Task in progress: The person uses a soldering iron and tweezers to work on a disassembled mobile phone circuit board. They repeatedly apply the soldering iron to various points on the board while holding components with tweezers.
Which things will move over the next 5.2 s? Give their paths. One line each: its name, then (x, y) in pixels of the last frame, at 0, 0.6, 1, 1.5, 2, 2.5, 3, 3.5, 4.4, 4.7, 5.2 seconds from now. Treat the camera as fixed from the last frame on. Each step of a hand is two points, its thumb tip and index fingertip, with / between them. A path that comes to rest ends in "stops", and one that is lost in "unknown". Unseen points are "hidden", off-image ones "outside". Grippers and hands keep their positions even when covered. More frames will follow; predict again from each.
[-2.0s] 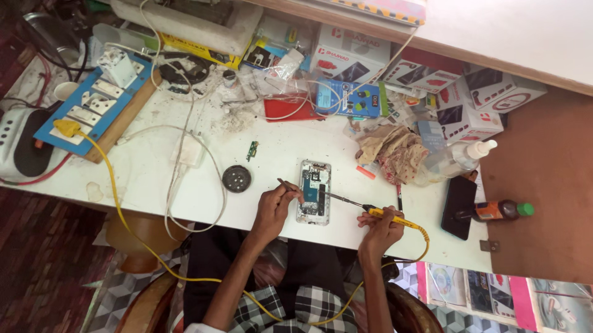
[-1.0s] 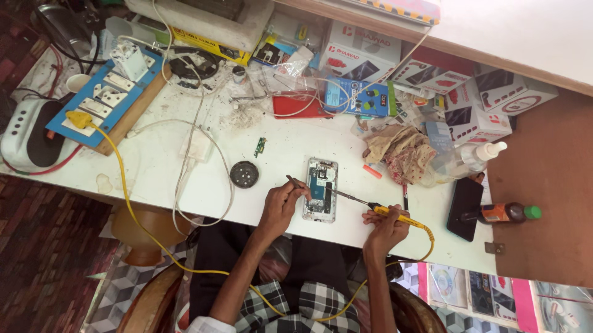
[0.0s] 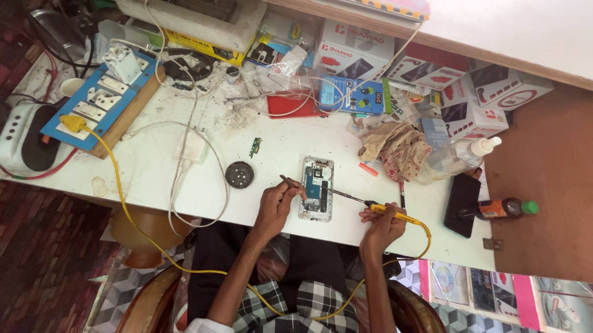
right hand: (393, 204)/(384, 205) (393, 206)/(385, 209) (401, 208)/(389, 206) (391, 199)/(385, 207) (390, 202)/(382, 210) (390, 202)/(379, 208) (390, 200)/(378, 205) (391, 200)/(379, 206) (404, 206)/(388, 210) stops

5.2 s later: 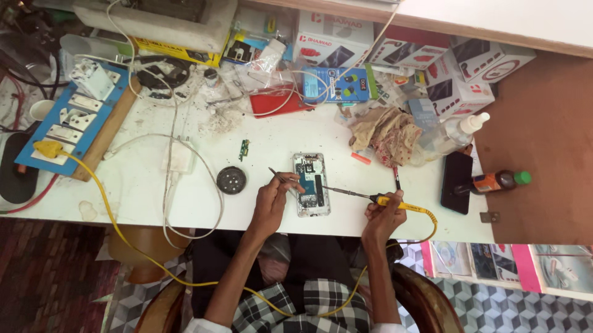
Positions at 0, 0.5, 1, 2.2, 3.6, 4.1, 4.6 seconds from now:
metal tweezers: (284, 181) (286, 183) (280, 180) (422, 294) (281, 170) stops
left hand: (286, 183)/(296, 180) (289, 186)/(299, 184) (285, 180)/(293, 179) (404, 320)/(399, 291) (285, 174)/(294, 172) (291, 175)/(299, 170) (286, 176)/(296, 170)

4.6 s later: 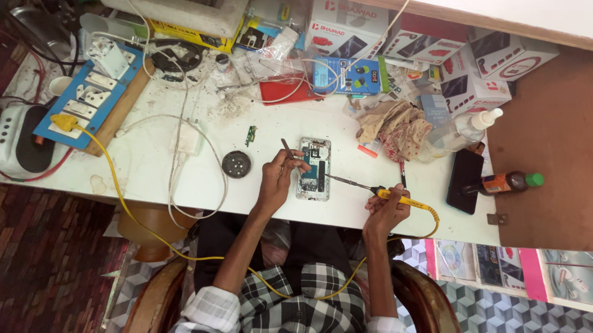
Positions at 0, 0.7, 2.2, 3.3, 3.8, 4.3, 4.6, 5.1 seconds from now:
metal tweezers: (290, 154) (294, 158) (289, 156) (294, 158) (297, 164) stops
left hand: (292, 161)/(302, 156) (297, 162)/(303, 163) (295, 160)/(302, 163) (299, 164)/(305, 158) (303, 168)/(307, 165) stops

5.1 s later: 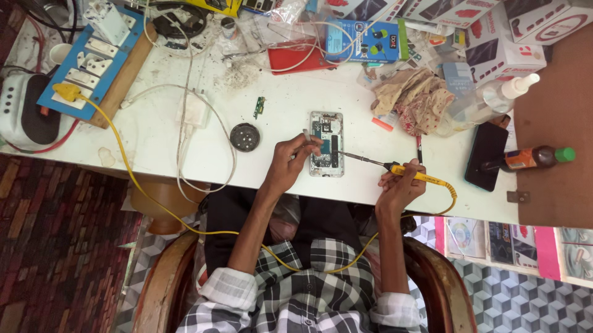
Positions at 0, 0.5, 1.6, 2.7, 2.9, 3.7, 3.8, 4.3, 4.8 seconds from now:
metal tweezers: (309, 141) (310, 142) (309, 145) (304, 141) (305, 138) (293, 135) (292, 134) (297, 135) (300, 140)
left hand: (313, 145)/(320, 142) (311, 144)/(321, 147) (310, 147)/(317, 149) (314, 147)/(321, 139) (305, 137)/(316, 128) (288, 123)/(306, 127) (285, 124)/(303, 125) (294, 127)/(309, 128) (301, 133)/(312, 135)

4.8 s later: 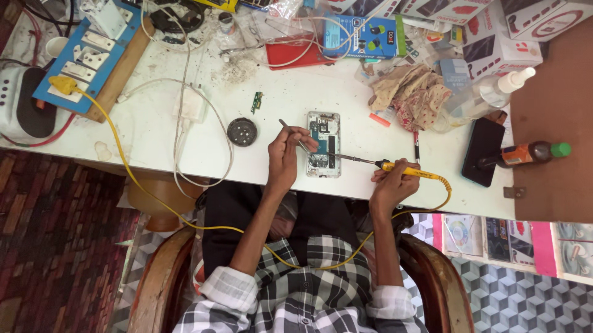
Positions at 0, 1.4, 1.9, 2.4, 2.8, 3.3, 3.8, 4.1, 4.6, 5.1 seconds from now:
left hand: (296, 131)/(308, 132) (293, 128)/(303, 132) (294, 127)/(304, 131) (294, 127)/(304, 132) (294, 129)/(305, 134) (298, 134)/(308, 138) (303, 141)/(311, 143) (304, 142)/(313, 143) (304, 140)/(312, 145) (304, 141)/(310, 148)

